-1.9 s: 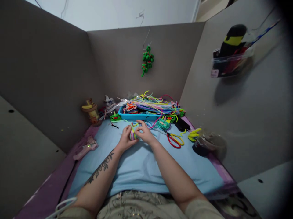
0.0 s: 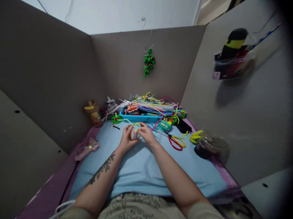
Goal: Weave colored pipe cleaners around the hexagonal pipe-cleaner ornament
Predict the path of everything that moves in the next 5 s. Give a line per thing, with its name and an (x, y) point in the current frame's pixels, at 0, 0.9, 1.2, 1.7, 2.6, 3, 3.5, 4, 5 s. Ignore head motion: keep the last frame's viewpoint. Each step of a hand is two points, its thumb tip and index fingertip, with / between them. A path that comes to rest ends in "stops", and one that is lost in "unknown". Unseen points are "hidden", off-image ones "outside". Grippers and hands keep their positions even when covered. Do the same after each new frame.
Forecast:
multicolored woven pipe-cleaner ornament: (134, 133) (135, 132) (135, 132) (134, 130) (132, 130) (138, 138) (134, 132) (138, 133) (128, 129)
left hand: (139, 140)/(134, 126) (140, 141)/(133, 124) (139, 140)/(134, 125) (137, 135)/(131, 123) (134, 134)/(130, 123) (139, 145)/(139, 129) (138, 138)/(134, 125) (138, 140)/(138, 127) (133, 132)/(125, 122)
right hand: (137, 131)/(137, 132) (139, 129)/(139, 130) (139, 129)/(140, 131) (137, 132)/(136, 133) (139, 131)/(136, 130) (146, 126)/(143, 121) (146, 127)/(142, 126) (141, 131)/(139, 130) (137, 134)/(134, 131)

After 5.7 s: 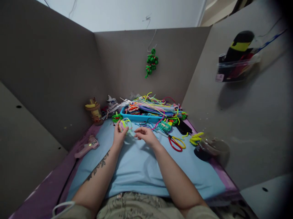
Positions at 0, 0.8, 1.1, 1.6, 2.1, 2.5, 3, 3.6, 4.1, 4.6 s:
multicolored woven pipe-cleaner ornament: (125, 127) (134, 132) (135, 133) (136, 134) (135, 131) (138, 136) (137, 134) (135, 131) (132, 130) (132, 129)
left hand: (128, 127)/(121, 120) (138, 136)/(135, 125) (139, 137)/(136, 125) (141, 141)/(138, 126) (139, 137)/(134, 124) (142, 143)/(141, 130) (141, 142)/(139, 128) (138, 138)/(134, 125) (137, 136)/(131, 124) (137, 136)/(130, 123)
right hand: (136, 134)/(135, 132) (138, 130)/(138, 129) (138, 130)/(138, 130) (140, 129)/(139, 130) (139, 134)/(136, 131) (142, 127)/(142, 129) (140, 129)/(140, 132) (135, 134)/(136, 134) (135, 134)/(135, 133) (138, 130)/(136, 130)

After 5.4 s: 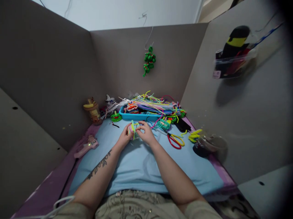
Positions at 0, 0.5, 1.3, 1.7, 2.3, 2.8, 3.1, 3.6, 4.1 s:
left hand: (134, 131)/(132, 123) (135, 133)/(132, 123) (130, 127)/(131, 122) (135, 133)/(129, 122) (139, 141)/(136, 125) (137, 137)/(133, 123) stops

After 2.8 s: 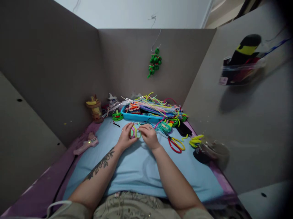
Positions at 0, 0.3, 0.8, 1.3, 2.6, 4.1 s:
left hand: (137, 138)/(135, 123) (137, 139)/(136, 125) (138, 138)/(136, 124) (137, 138)/(136, 125) (137, 135)/(132, 123) (135, 132)/(133, 125)

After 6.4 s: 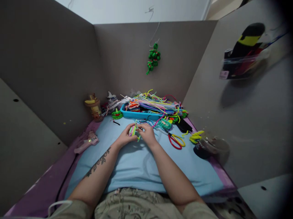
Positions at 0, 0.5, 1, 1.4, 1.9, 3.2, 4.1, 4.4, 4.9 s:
right hand: (138, 129)/(135, 128) (141, 131)/(136, 128) (138, 128)/(139, 128) (140, 127)/(140, 123) (140, 126)/(138, 126) (142, 124)/(142, 123) (138, 128)/(138, 128) (139, 127)/(140, 123) (141, 125)/(142, 124)

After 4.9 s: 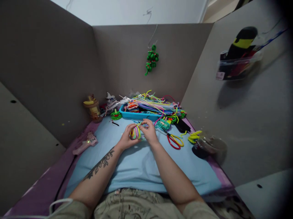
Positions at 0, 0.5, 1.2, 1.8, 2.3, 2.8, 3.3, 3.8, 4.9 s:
multicolored woven pipe-cleaner ornament: (136, 133) (136, 132) (136, 132) (136, 135) (135, 132) (133, 128) (133, 128) (131, 125) (134, 132)
left hand: (140, 140)/(138, 126) (139, 139)/(136, 125) (139, 140)/(137, 126) (138, 143)/(138, 127) (138, 139)/(138, 126) (137, 135)/(132, 122) (137, 134)/(132, 121) (133, 129)/(128, 119) (137, 139)/(136, 126)
right hand: (140, 126)/(141, 125) (140, 125)/(138, 127) (140, 127)/(139, 130) (141, 131)/(139, 131) (138, 130)/(140, 131) (139, 126)/(139, 125) (138, 129)/(137, 131) (134, 132)/(132, 133) (136, 130)/(136, 132)

